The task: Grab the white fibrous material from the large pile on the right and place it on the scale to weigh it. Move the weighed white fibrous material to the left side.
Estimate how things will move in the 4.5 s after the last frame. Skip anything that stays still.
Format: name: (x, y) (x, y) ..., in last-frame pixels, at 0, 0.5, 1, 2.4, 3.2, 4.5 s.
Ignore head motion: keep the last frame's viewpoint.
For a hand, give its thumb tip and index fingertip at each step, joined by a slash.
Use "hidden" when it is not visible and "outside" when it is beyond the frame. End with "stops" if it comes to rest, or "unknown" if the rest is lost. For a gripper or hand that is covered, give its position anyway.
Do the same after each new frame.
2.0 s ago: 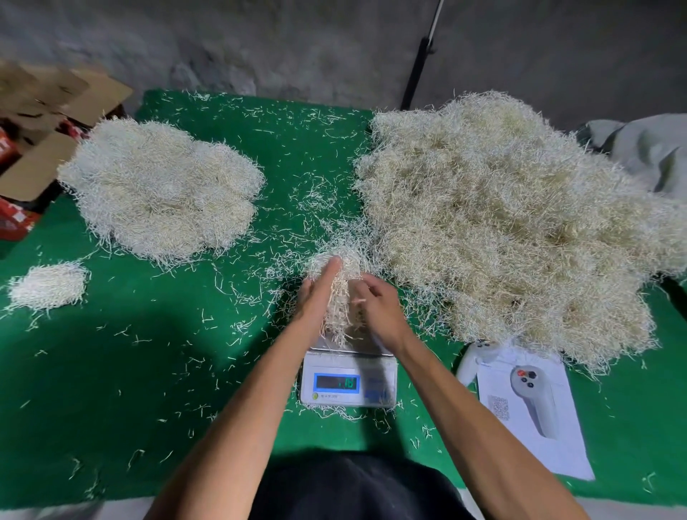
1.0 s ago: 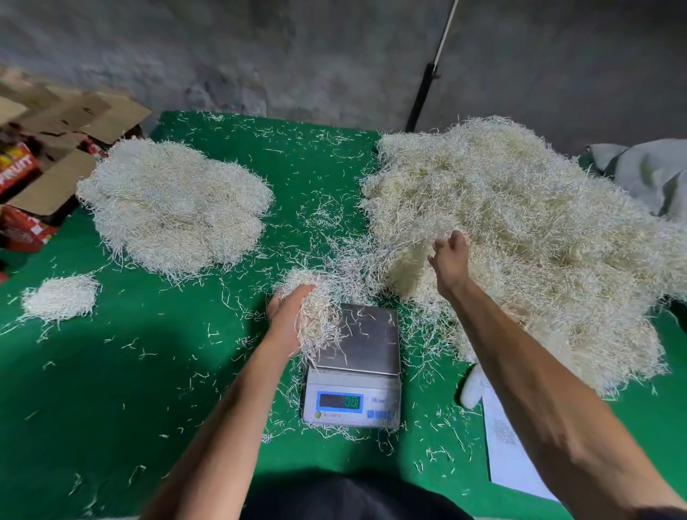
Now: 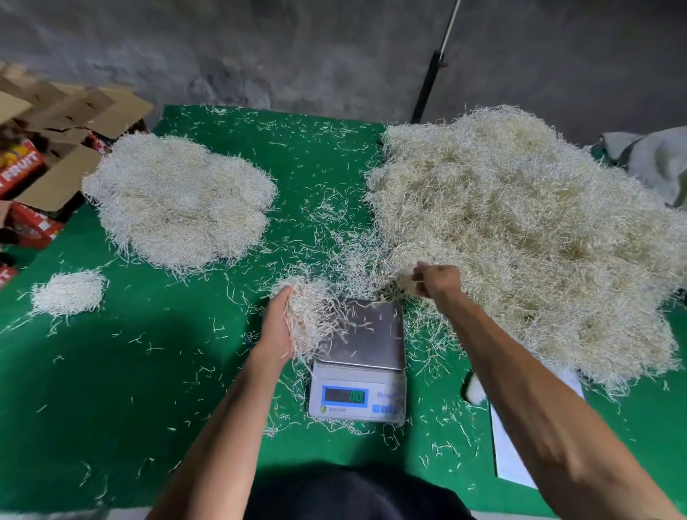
bunch of white fibrous shreds: (311, 314) (343, 297) (351, 317) (353, 323) (353, 315) (311, 251)
left hand: (295, 283)/(299, 290) (327, 261)/(338, 274) (336, 311)/(304, 312) (295, 384)/(299, 362) (342, 303)/(347, 300) (296, 244)/(326, 253)
right hand: (420, 268)/(416, 274) (352, 288)/(359, 272) (393, 312)/(395, 321) (417, 400)/(420, 373) (354, 282)/(377, 288) (284, 241)/(282, 233)

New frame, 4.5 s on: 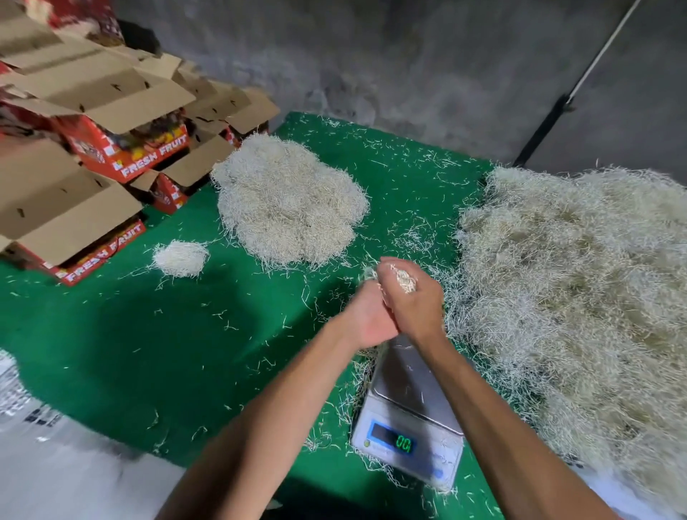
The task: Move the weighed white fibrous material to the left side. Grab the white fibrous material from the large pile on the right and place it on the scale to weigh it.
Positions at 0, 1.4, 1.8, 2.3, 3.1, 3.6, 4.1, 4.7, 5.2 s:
bunch of white fibrous shreds: (397, 283) (346, 219) hidden hidden hidden hidden hidden hidden hidden
bunch of white fibrous shreds: hidden hidden hidden (486, 303) (476, 228) (490, 232) (469, 237) (484, 240) (426, 243)
left hand: (387, 273)/(415, 290) (361, 234)/(359, 204) (458, 325)/(458, 299) (505, 286)/(473, 279) (475, 222)/(465, 213) (503, 215)/(482, 223) (475, 223)/(453, 225) (491, 211)/(497, 222) (431, 213)/(416, 232)
right hand: (380, 270)/(379, 261) (400, 237)/(394, 238) (476, 341)/(484, 320) (503, 300)/(517, 286) (513, 271)/(520, 271) (556, 255)/(562, 239) (586, 241)/(601, 238) (485, 270)/(500, 281) (568, 272)/(576, 268)

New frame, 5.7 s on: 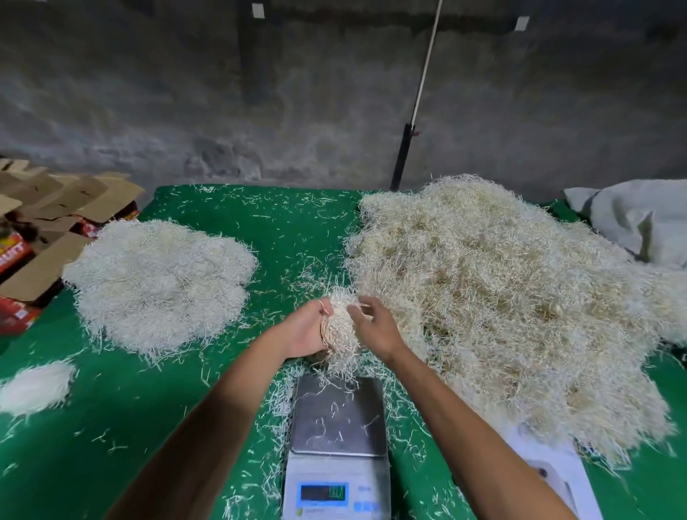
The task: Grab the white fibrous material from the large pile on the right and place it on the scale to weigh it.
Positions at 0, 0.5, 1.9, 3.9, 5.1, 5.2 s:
bunch of white fibrous shreds: (340, 330) (338, 388) (336, 399) (213, 320) hidden hidden
left hand: (342, 318)/(345, 319) (303, 374)/(302, 368) (261, 501)/(263, 469) (222, 306)/(241, 313) (248, 315)/(240, 297) (280, 322)/(273, 302)
right hand: (352, 306)/(355, 301) (380, 372)/(377, 371) (409, 497)/(415, 464) (227, 312)/(219, 321) (269, 310)/(265, 302) (294, 319)/(290, 308)

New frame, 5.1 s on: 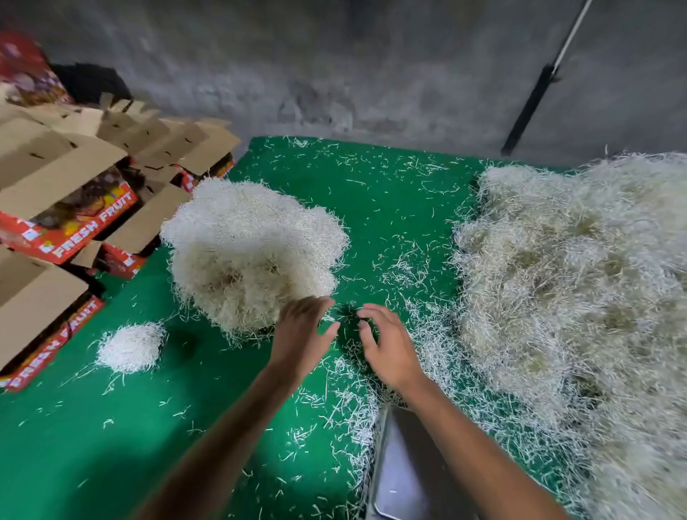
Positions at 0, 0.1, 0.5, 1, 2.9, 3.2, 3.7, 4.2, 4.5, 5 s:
bunch of white fibrous shreds: hidden hidden hidden (477, 377) (419, 345) (426, 326) (412, 308) (364, 304) (388, 323) (403, 357)
left hand: (338, 325)/(331, 300) (375, 343)/(369, 313) (471, 368)/(464, 327) (495, 347)/(499, 354) (401, 322)/(395, 310) (443, 304)/(434, 309) (398, 264)/(409, 284) (326, 328)/(318, 333) (382, 337)/(345, 327) (376, 342)/(370, 337)
right hand: (364, 325)/(358, 311) (393, 341)/(388, 323) (493, 379)/(503, 345) (486, 377)/(489, 361) (455, 325)/(450, 312) (446, 340)/(433, 321) (462, 321)/(465, 353) (490, 329)/(504, 318) (408, 371)/(417, 358) (499, 375)/(489, 367)

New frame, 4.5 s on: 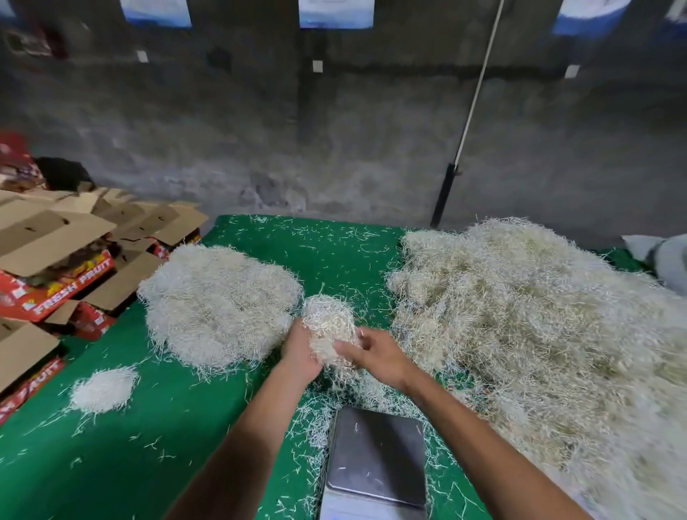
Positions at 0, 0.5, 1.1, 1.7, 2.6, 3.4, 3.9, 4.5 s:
bunch of white fibrous shreds: (330, 328) (342, 354) (384, 408) (368, 421) (380, 442) (380, 442) (375, 440) (357, 401)
left hand: (324, 333)/(299, 336) (320, 336)/(317, 340) (380, 380)/(387, 384) (339, 438)/(328, 417) outside/(302, 486) outside/(299, 501) (354, 436)/(350, 433) (363, 385)/(331, 389)
right hand: (338, 341)/(348, 344) (402, 349)/(397, 347) (383, 383)/(389, 381) (381, 401)/(400, 382) outside/(448, 516) outside/(450, 518) (402, 431)/(423, 410) (415, 372)/(414, 383)

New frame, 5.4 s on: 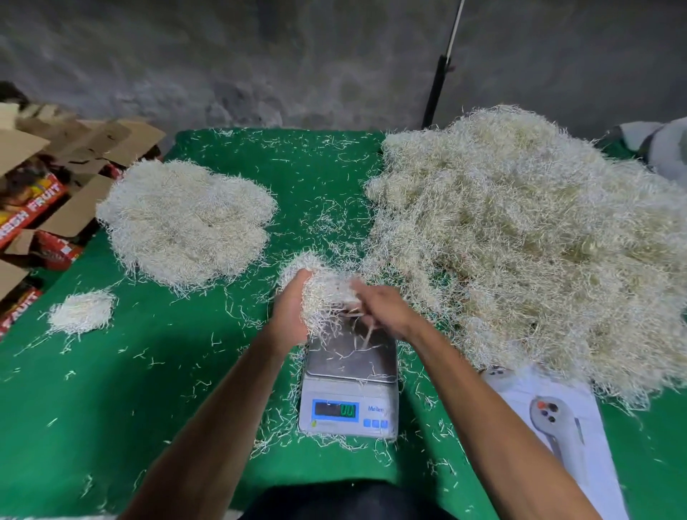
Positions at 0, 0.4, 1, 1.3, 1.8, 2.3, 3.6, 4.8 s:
bunch of white fibrous shreds: (319, 297) (314, 308) (325, 323) (352, 321) (344, 330) (344, 330) (330, 308) (335, 318)
left hand: (316, 315)/(320, 287) (316, 339)/(294, 294) (336, 342)/(320, 312) (325, 307)/(303, 322) (280, 402)/(269, 379) (281, 416)/(268, 387) (324, 273)/(309, 281) (338, 293)/(310, 298)
right hand: (355, 283)/(359, 314) (413, 282)/(408, 276) (371, 298)/(373, 295) (380, 308)/(390, 291) (415, 415)/(417, 386) (413, 417)/(420, 384) (336, 296)/(338, 313) (368, 277)/(371, 271)

